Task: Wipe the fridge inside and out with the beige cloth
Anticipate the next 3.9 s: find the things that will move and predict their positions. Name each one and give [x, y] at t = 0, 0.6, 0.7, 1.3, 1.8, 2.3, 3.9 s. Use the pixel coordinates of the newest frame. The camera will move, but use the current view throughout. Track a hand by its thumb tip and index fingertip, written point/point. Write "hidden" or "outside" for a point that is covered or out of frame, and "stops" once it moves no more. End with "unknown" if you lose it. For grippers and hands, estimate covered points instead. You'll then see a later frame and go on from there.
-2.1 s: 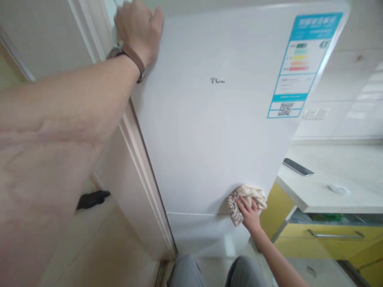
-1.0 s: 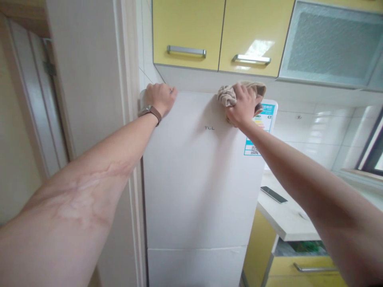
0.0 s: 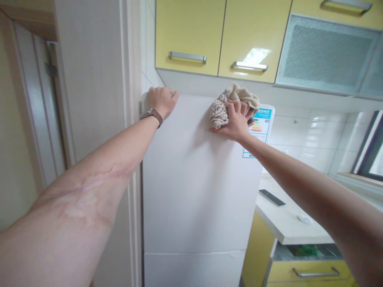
beige patterned cloth: [234, 104] [233, 106] [233, 106] [234, 105] [234, 105] [233, 106] [180, 160]
right hand: [212, 127]/[221, 104] [214, 127]/[221, 105] [214, 127]/[220, 105] [214, 127]/[220, 104] [215, 127]/[220, 104] [220, 129]/[220, 105] [176, 177]/[167, 169]

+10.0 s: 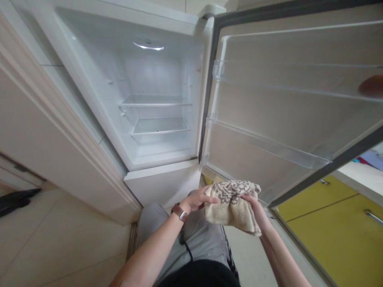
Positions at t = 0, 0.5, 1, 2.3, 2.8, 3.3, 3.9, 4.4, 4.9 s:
beige patterned cloth: [232, 205] [193, 184] [206, 162] [195, 164] [191, 169] [190, 156] [205, 162] [221, 180] [186, 144]
white fridge door: [278, 110] [278, 112] [278, 110] [281, 119] [280, 119] [279, 120] [278, 120] [277, 117] [273, 115]
left hand: [218, 200]/[225, 194] [190, 172]/[187, 172] [209, 172]/[211, 164] [194, 167]/[194, 164] [195, 172]/[196, 172] [193, 166]/[193, 164] [208, 170]/[206, 169] [221, 182]/[220, 180] [184, 140]/[185, 141]

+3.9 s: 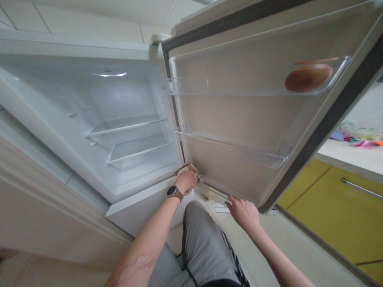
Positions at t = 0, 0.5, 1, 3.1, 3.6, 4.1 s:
beige patterned cloth: [191, 173] [211, 187] [167, 160] [205, 179] [220, 186] hidden
left hand: [196, 180]/[193, 180] [211, 189]/[209, 188] [163, 156]/[164, 157] [209, 181]/[206, 180] [222, 189]/[219, 188] unknown

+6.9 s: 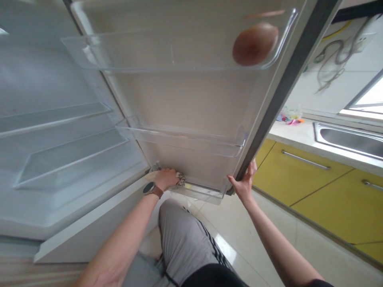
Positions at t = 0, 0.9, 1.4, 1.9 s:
beige patterned cloth: [178, 179] [205, 188] [201, 186] hidden
left hand: [175, 177]/[173, 177] [210, 188]/[207, 189] [201, 184]/[198, 186] unknown

